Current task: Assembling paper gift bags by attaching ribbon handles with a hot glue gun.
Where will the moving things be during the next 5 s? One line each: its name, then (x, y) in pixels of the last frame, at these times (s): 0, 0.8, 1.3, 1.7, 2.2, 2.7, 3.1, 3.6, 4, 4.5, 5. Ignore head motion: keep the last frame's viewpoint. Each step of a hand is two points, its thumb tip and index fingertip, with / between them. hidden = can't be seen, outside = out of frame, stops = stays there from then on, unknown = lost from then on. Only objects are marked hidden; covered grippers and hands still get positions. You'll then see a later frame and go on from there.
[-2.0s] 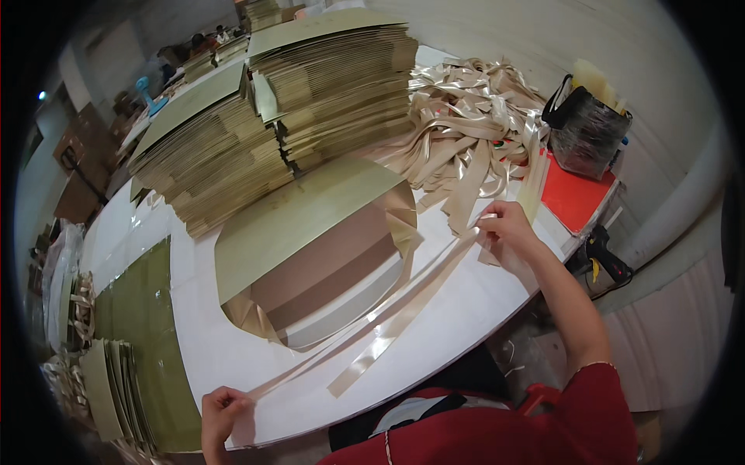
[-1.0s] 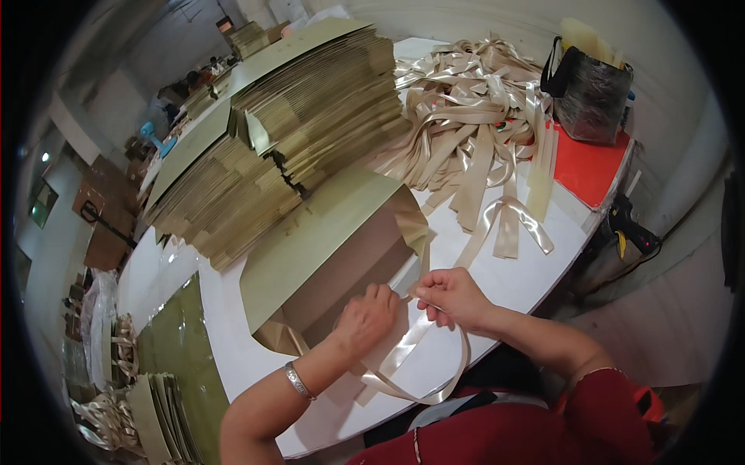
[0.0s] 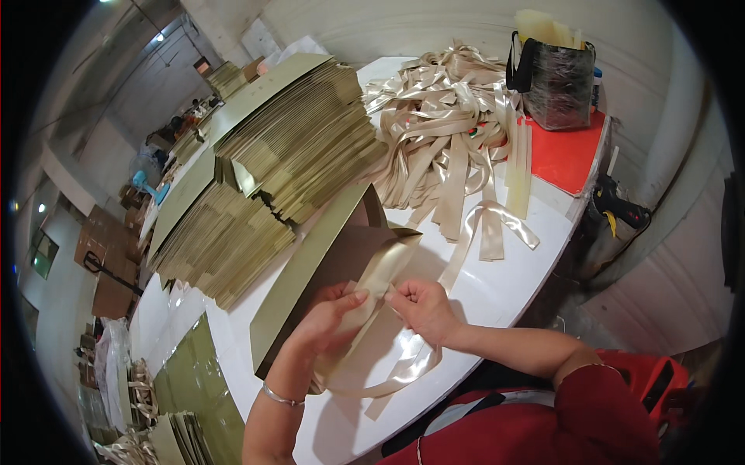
gold paper gift bag: (326, 277) (326, 277) (301, 297) (320, 282) (307, 291) (313, 286) (322, 285) (340, 280) (331, 260) stops
champagne satin ribbon: (382, 389) (363, 373) (417, 407) (424, 425) (431, 426) (434, 425) (438, 421) (447, 414) (463, 380) (459, 395) (459, 401)
left hand: (366, 292)/(374, 295) (386, 298)/(367, 288) (386, 424)/(396, 423) (314, 365)/(318, 366) (330, 354)/(341, 359) (332, 352)/(344, 357) (328, 362)/(323, 357) (337, 382)/(333, 375) (340, 342)/(334, 338) (344, 333)/(345, 338) (346, 338)/(343, 336)
right hand: (388, 293)/(394, 302) (419, 301)/(424, 269) (382, 393)/(393, 397) (337, 345)/(335, 338) (314, 341)/(322, 329) (328, 344)/(332, 334) (337, 358)/(331, 343) (447, 282)/(444, 277) (449, 307)/(437, 305) (433, 333)/(435, 329) (416, 343)/(402, 335)

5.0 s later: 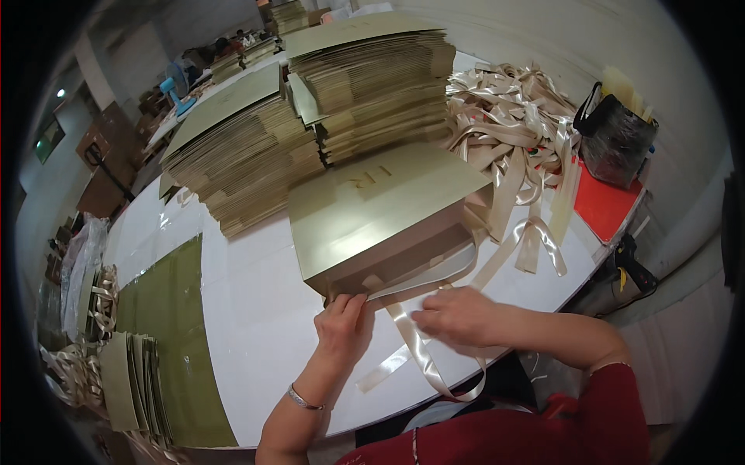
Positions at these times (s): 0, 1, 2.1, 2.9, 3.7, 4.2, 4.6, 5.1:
gold paper gift bag: (387, 219) (391, 221) (392, 223) (392, 221) (387, 227) (378, 230) (365, 227) (366, 232)
black and yellow hot glue gun: (631, 265) (631, 265) (626, 275) (515, 291) (450, 315) (445, 314) (447, 308) (440, 288)
left hand: (364, 305)/(363, 301) (364, 311)/(367, 307) (393, 329)/(398, 305) (434, 272)/(431, 272) (372, 326)/(372, 323) (374, 329)/(372, 330) (372, 334)/(370, 331) (385, 342)/(382, 337)
right hand: (437, 328)/(425, 317) (435, 270)/(437, 260) (621, 284)/(615, 280) (500, 332)/(497, 318) (456, 356)/(453, 342) (470, 355)/(462, 341) (479, 349)/(471, 333) (463, 324)/(461, 311)

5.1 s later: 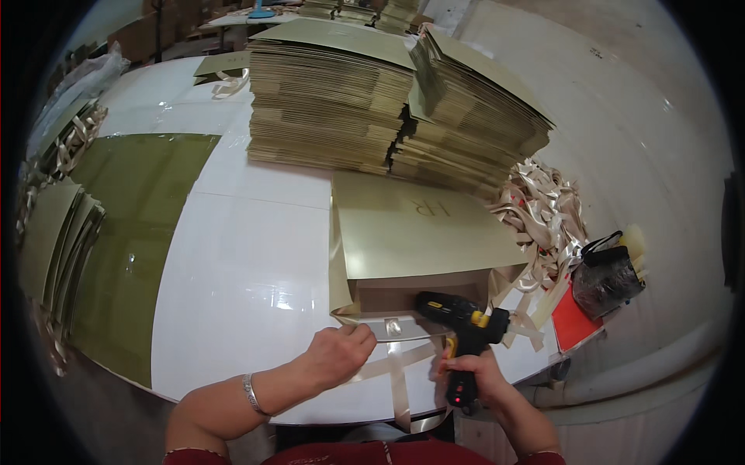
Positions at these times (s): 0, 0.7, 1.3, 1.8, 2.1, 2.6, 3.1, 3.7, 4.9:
gold paper gift bag: (421, 244) (408, 253) (416, 246) (402, 242) (393, 250) (389, 247) (418, 216) (369, 287) (388, 245)
champagne satin ribbon: (421, 425) (421, 425) (421, 425) (421, 425) (421, 425) (421, 425) (500, 363) (370, 427) (452, 200)
champagne satin ribbon: (425, 351) (425, 351) (425, 351) (425, 351) (425, 351) (425, 351) (425, 351) (425, 351) (447, 363)
black and yellow hot glue gun: (466, 325) (573, 372) (567, 373) (575, 373) stops
left hand: (363, 348)/(364, 342) (352, 335)/(349, 336) (360, 307)/(355, 311) (379, 321)/(373, 290) (369, 331)/(345, 311) (379, 329)/(351, 303) (444, 444)/(470, 434) (271, 361)/(275, 333) (372, 382)/(407, 370)
right hand: (449, 362)/(448, 350) (550, 380)/(555, 378) (558, 385)/(561, 387) (458, 314)/(454, 297) (424, 335)/(425, 329) (421, 316)/(431, 315) (391, 318)/(394, 291) (462, 354)/(459, 335) (372, 434)/(363, 426)

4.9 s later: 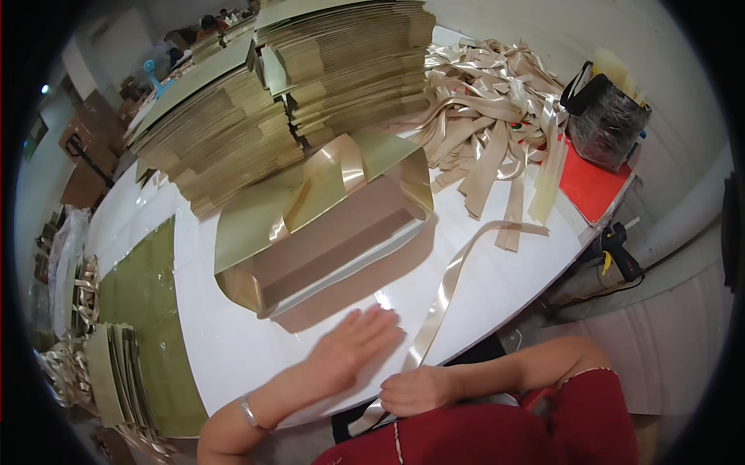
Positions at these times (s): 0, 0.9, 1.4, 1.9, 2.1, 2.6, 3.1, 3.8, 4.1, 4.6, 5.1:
gold paper gift bag: (324, 221) (324, 221) (326, 211) (343, 197) (347, 200) (323, 212) (307, 225) (325, 215) (322, 214) (337, 214) (353, 219)
champagne satin ribbon: (440, 305) (363, 325) (381, 371) (378, 363) (381, 365) (358, 373) (407, 320) (392, 383) (390, 391) (403, 406) (424, 389)
left hand: (371, 354)/(395, 331) (200, 355)/(205, 357) (377, 247)/(365, 246) (377, 229)/(372, 235) (387, 231)/(383, 245) (369, 259)/(357, 248) (362, 343)/(356, 310) (315, 302)/(322, 300) (313, 287)/(320, 293) (319, 286)/(330, 298) (312, 322)/(310, 325)
right hand: (398, 404)/(382, 400) (487, 228)/(481, 228) (403, 266)/(403, 269) (401, 235)/(402, 248) (399, 242)/(398, 256) (383, 271)/(385, 274) (379, 340)/(378, 339) (308, 268)/(320, 264) (298, 268)/(307, 264) (317, 286)/(318, 266) (438, 279)/(435, 259)

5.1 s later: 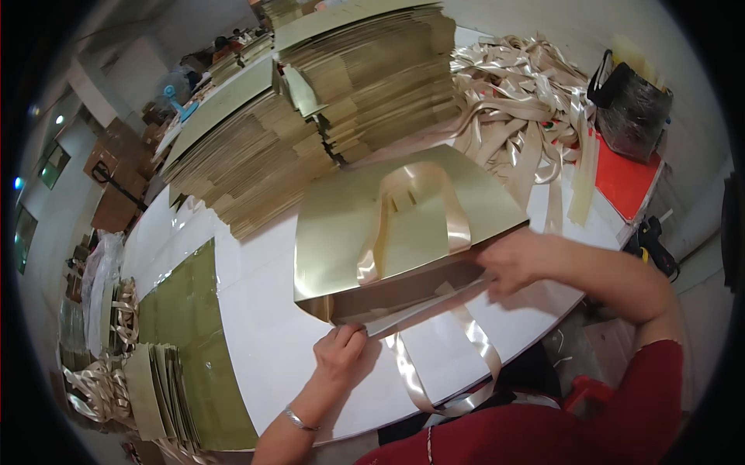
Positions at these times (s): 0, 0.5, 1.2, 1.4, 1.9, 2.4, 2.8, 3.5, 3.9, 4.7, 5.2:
gold paper gift bag: (405, 235) (403, 219) (414, 215) (414, 218) (407, 216) (410, 218) (406, 227) (378, 233) (370, 236) (369, 242) (404, 235)
black and yellow hot glue gun: (654, 242) (654, 242) (654, 242) (654, 258) (597, 286) (542, 288) (512, 306) (464, 317) (467, 317) (521, 265) (634, 258)
left hand: (366, 336)/(364, 339) (364, 314)/(370, 307) (389, 315)/(395, 302) (421, 302)/(425, 287) (441, 260)/(438, 258) (456, 277)/(452, 273) (384, 324)/(386, 319) (392, 324)/(388, 322) (400, 330)/(393, 329) (401, 340)/(401, 337) (394, 330)/(390, 330)
right hand: (489, 289)/(485, 268) (488, 285)/(487, 278) (634, 235)/(649, 212) (645, 264)/(643, 263) (570, 341)/(559, 306) (521, 333)/(514, 319) (504, 355)/(495, 329) (497, 356)/(481, 334) (501, 360)/(490, 338) (522, 314)/(523, 300) (611, 287)/(614, 269)

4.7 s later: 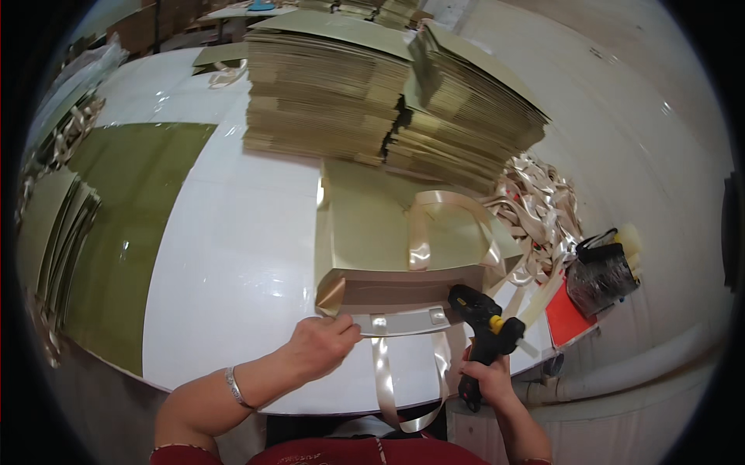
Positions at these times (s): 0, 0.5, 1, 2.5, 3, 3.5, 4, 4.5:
gold paper gift bag: (413, 242) (449, 256) (447, 263) (447, 242) (407, 234) (209, 158) (43, 223) (40, 206)
champagne satin ribbon: (448, 198) (448, 198) (448, 198) (448, 198) (393, 410) (311, 349) (43, 320) hidden
champagne satin ribbon: (413, 425) (413, 425) (413, 425) (413, 425) (409, 421) (292, 379) (52, 328) hidden
black and yellow hot glue gun: (485, 327) (549, 367) (556, 375) (572, 368) (572, 368) hidden hidden hidden
gold paper gift bag: (335, 31) (335, 31) (335, 31) (335, 31) (335, 31) (335, 31) (335, 31) (320, 95)
left hand: (348, 340)/(351, 336) (349, 327)/(350, 326) (342, 315)/(340, 316) (349, 313)/(346, 286) (310, 264)/(298, 244) (258, 273)/(267, 277) unknown
right hand: (462, 365)/(464, 355) (525, 379)/(530, 369) (550, 381)/(546, 381) (429, 317)/(431, 300) (447, 279)/(444, 265) (310, 316)/(305, 310) (359, 91)/(358, 63) (352, 200)/(353, 188)

